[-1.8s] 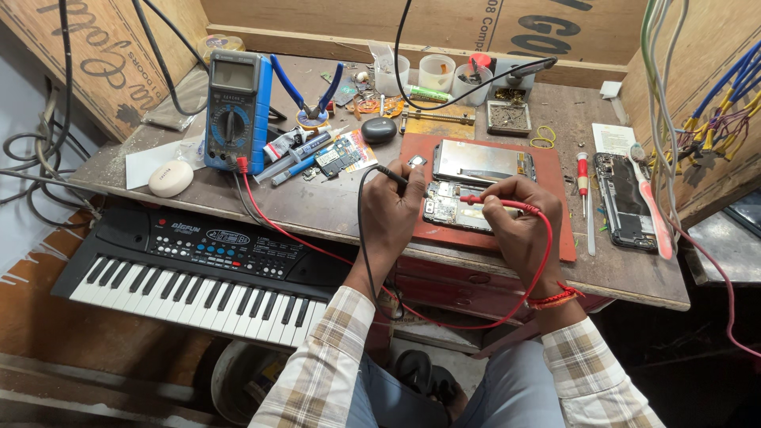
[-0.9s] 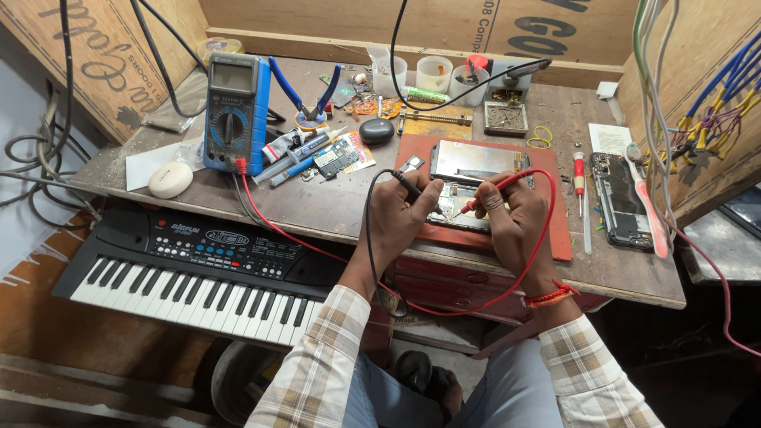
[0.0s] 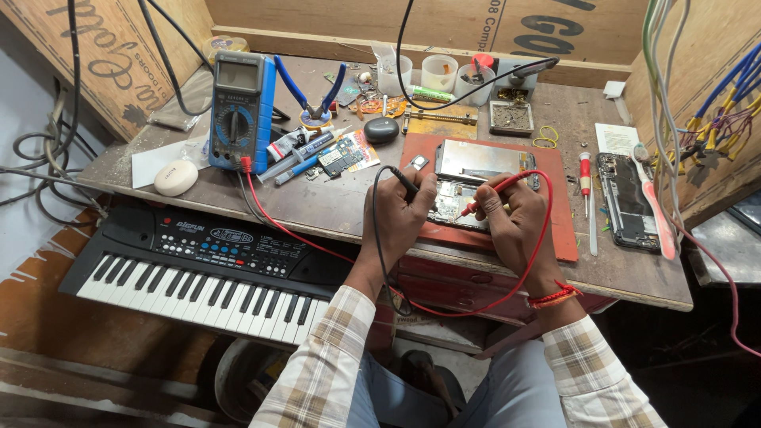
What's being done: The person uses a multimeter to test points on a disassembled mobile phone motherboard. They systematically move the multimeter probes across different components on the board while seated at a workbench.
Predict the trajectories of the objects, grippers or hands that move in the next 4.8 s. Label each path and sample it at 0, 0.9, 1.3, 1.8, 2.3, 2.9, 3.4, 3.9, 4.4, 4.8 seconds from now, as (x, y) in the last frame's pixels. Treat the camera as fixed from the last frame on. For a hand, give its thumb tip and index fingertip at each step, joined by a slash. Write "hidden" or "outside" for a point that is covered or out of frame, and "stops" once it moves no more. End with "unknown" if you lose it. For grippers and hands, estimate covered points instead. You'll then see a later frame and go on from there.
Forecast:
left hand: (432, 176)/(424, 200) (427, 172)/(420, 197) (425, 171)/(419, 197) (426, 171)/(420, 197) (426, 172)/(420, 196) (416, 167)/(410, 197) stops
right hand: (480, 185)/(476, 199) (483, 186)/(479, 197) (482, 184)/(478, 195) (482, 186)/(480, 199) (483, 186)/(479, 197) (483, 185)/(479, 198) (466, 200)/(458, 204) (463, 204)/(459, 205) (464, 203)/(459, 206) (470, 198)/(469, 199)

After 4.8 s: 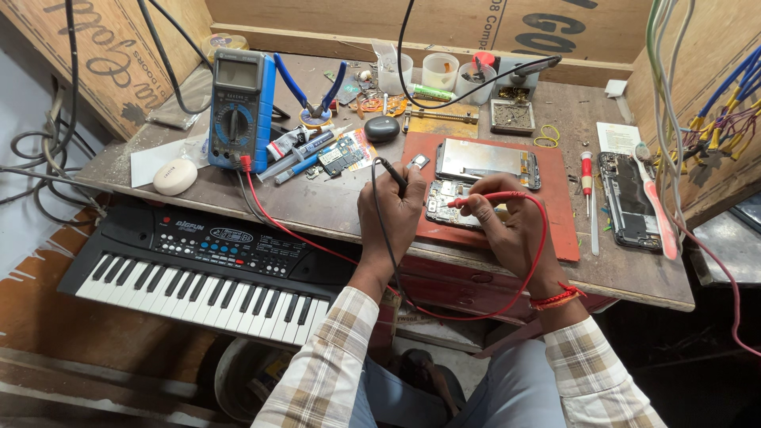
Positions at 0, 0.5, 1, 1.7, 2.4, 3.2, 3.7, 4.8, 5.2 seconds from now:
left hand: (417, 166)/(408, 197) (422, 163)/(414, 188) (423, 164)/(414, 187) (423, 164)/(415, 186) (425, 163)/(415, 186) (427, 164)/(418, 187) (432, 162)/(422, 174) (426, 163)/(425, 166) (426, 166)/(423, 167)
right hand: (471, 198)/(470, 199) (472, 195)/(470, 195) (470, 196)/(469, 196) (469, 197)/(467, 197) (469, 197)/(466, 196) (468, 196)/(467, 196) (477, 190)/(473, 183) stops

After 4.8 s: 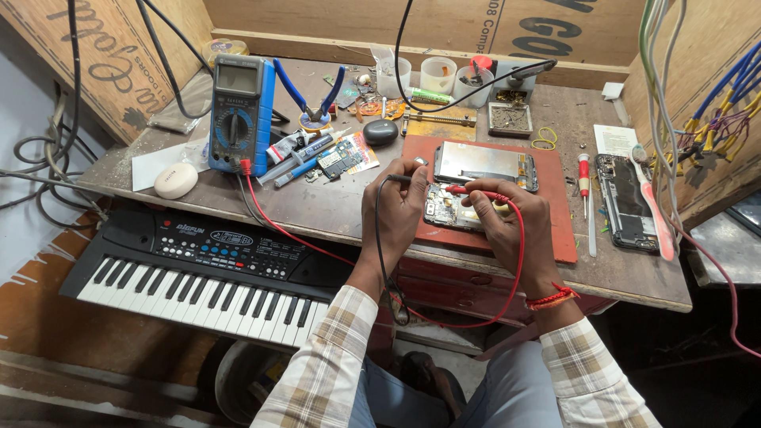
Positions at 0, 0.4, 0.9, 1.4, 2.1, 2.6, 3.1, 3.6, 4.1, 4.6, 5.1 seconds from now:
red multimeter probe: (476, 193) (475, 193) (476, 193) (474, 192) (458, 188) (454, 185) (452, 185) (459, 185) (487, 181) (586, 194) (574, 191)
black multimeter probe: (407, 180) (408, 180) (408, 180) (405, 180) (388, 174) (385, 172) (384, 173) (387, 173) (394, 174) (395, 175) (483, 167)
left hand: (425, 166)/(423, 169) (424, 169)/(422, 170) (425, 167)/(423, 172) (421, 168)/(421, 171) (409, 163)/(406, 168) (403, 165)/(402, 170) (404, 163)/(401, 171) (408, 162)/(403, 168) (415, 164)/(411, 170) (421, 167)/(414, 171) (513, 170)/(503, 171)
right hand: (475, 194)/(469, 187) (474, 194)/(469, 186) (474, 192)/(469, 187) (470, 191)/(466, 185) (454, 184)/(450, 180) (451, 183)/(447, 180) (449, 183)/(447, 177) (457, 182)/(453, 180) (489, 177)/(481, 179) (599, 172)/(580, 188) (577, 170)/(568, 188)

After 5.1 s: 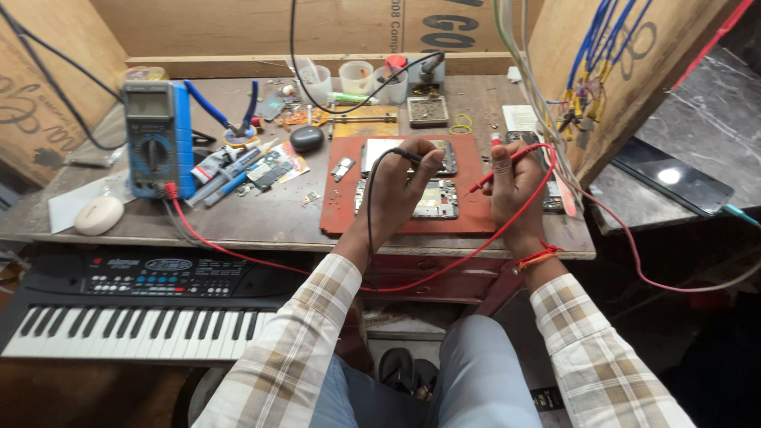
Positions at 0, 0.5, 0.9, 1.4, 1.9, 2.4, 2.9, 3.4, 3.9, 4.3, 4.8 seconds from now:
black multimeter probe: (414, 158) (416, 172) stops
left hand: (439, 156)/(433, 159) (438, 166)/(430, 175) (442, 171)/(433, 178) stops

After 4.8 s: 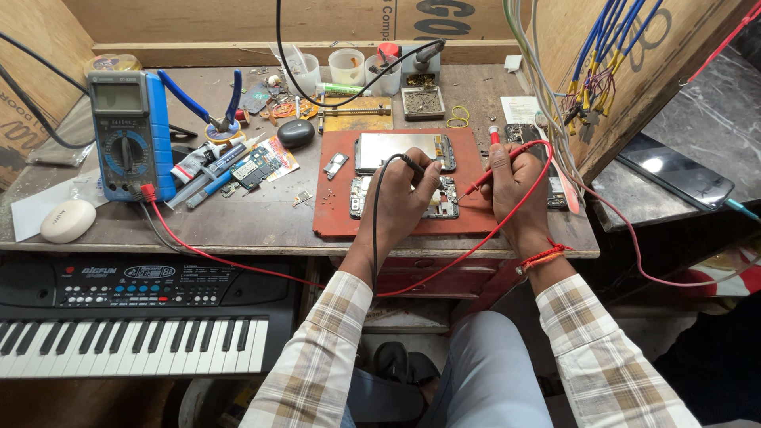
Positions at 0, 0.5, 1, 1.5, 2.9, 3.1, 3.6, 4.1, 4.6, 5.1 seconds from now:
red multimeter probe: (492, 170) (490, 167) (490, 165) (492, 166) (489, 166) (487, 166) (480, 165) stops
right hand: (497, 143)/(489, 171) (492, 142)/(485, 166) (494, 139)/(487, 162) (495, 141)/(488, 164) (491, 143)/(486, 164) (485, 146)/(481, 164) (475, 151)/(474, 167) stops

